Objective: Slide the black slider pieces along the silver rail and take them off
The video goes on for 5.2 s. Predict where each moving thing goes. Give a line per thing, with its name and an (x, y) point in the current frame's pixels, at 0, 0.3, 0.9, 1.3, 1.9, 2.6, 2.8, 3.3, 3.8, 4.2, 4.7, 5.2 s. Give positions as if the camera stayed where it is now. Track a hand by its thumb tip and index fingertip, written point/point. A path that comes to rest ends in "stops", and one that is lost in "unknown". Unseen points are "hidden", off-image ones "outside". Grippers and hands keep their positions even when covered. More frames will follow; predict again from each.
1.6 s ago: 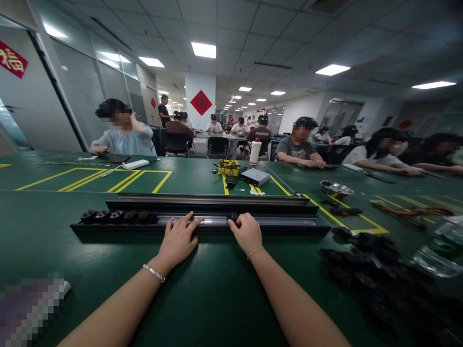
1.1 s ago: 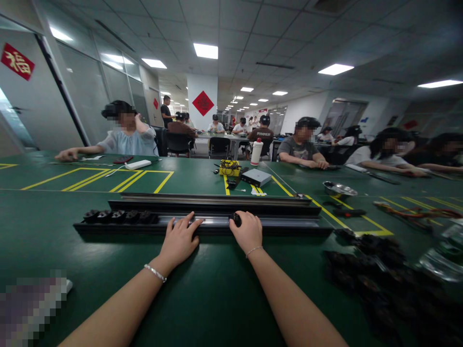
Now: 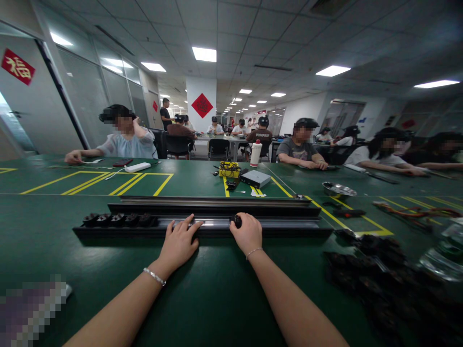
black slider piece: (237, 222) (238, 221) (239, 221) (239, 221) (242, 220) (244, 221) (244, 220) (246, 220) (250, 220) (252, 220) (254, 219) (256, 219)
right hand: (234, 222)/(236, 218) (235, 222)/(236, 218) (237, 222)/(237, 218) (237, 222)/(238, 218) (240, 222)/(241, 218) (242, 223)/(243, 219) (242, 223)/(243, 220) (245, 223)/(246, 218) (248, 223)/(251, 215) (250, 223)/(252, 217) (252, 222)/(254, 214) (255, 222)/(255, 215)

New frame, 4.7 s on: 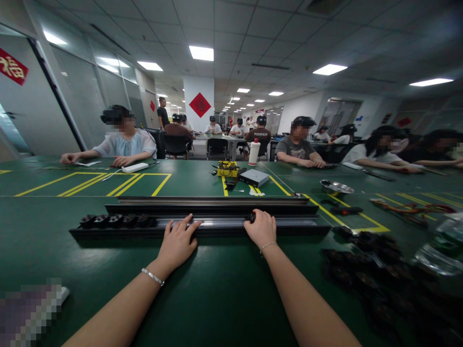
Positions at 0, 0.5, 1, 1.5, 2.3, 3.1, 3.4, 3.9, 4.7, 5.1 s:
black slider piece: (252, 218) (255, 217) (257, 218) (260, 217) (262, 219) (266, 219) (267, 219) (268, 219) (276, 219) (276, 219)
right hand: (250, 221)/(253, 213) (253, 221)/(254, 214) (255, 222)/(257, 217) (257, 222)/(261, 212) (260, 222)/(259, 217) (264, 222)/(265, 213) (265, 222)/(266, 214) (267, 222)/(268, 213) (273, 222)/(274, 213) (274, 223)/(273, 212)

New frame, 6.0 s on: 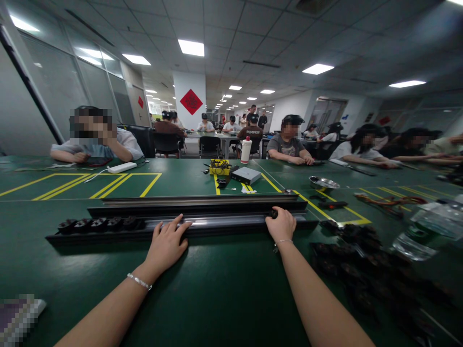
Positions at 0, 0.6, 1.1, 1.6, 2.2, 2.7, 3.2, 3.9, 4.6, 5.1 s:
black slider piece: (274, 214) (278, 214) (287, 214) (290, 214) (297, 213) (297, 213) (298, 212) (306, 213) (314, 214) (319, 217)
right hand: (271, 219)/(272, 209) (277, 219)/(277, 209) (285, 218)/(286, 210) (288, 217)/(290, 209) (296, 217)/(300, 210) (292, 216)/(296, 212) (292, 217)/(298, 212) (301, 217)/(304, 211) (311, 216)/(311, 213) (319, 218)/(317, 215)

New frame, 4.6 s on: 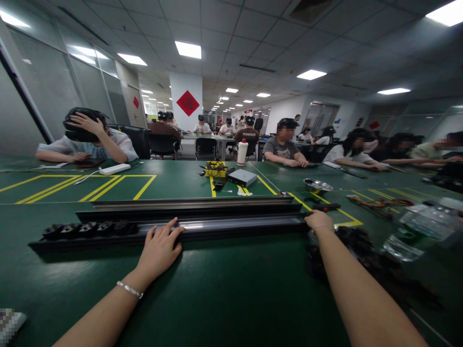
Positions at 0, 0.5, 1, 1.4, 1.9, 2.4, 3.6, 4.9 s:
black slider piece: (308, 216) (314, 220) (315, 221) stops
black slider piece: (125, 227) (125, 227) (125, 227) (125, 227) (128, 227) (131, 226) (137, 226) (141, 227)
left hand: (177, 242)/(183, 230) (176, 242)/(183, 230) (176, 243)/(183, 230) (179, 238)/(183, 227) (151, 229)/(145, 220) (149, 227)/(142, 221) (148, 226)/(134, 217) (146, 225)/(139, 219)
right hand: (306, 219)/(306, 215) (314, 221)/(312, 217) (321, 222)/(316, 216) (306, 208)/(305, 203) (244, 218)/(240, 214) stops

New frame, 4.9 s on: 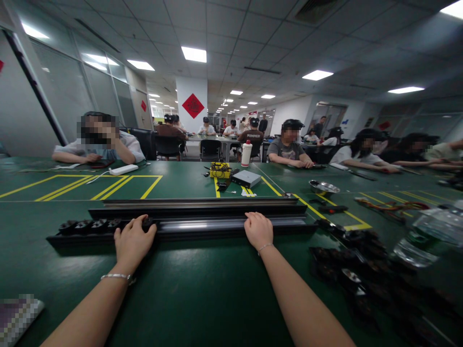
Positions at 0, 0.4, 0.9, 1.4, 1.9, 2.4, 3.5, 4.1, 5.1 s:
black slider piece: (148, 225) (150, 224) (152, 224) (152, 225) (155, 225) (156, 225) (159, 225) (160, 224) (164, 223)
left hand: (153, 223)/(146, 217) (154, 223)/(148, 218) (155, 224)/(149, 217) (157, 225)/(145, 217) (158, 226)/(150, 217) (158, 226)/(151, 217) (160, 227)/(155, 217) (162, 227)/(156, 217) (164, 228)/(162, 217)

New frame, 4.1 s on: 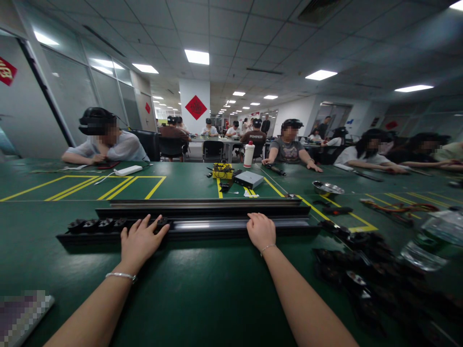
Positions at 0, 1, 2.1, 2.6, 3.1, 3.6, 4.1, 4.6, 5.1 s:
black slider piece: (164, 224) (168, 223) (173, 223) (176, 223) (177, 224) (177, 223) (182, 223) (185, 224) (187, 224)
left hand: (166, 227)/(160, 217) (168, 228)/(166, 217) (171, 229)/(169, 218) (175, 231)/(172, 218) (174, 231)/(173, 219) (176, 231)/(171, 224) (176, 231)/(173, 227) (179, 233)/(176, 227) (181, 236)/(178, 227)

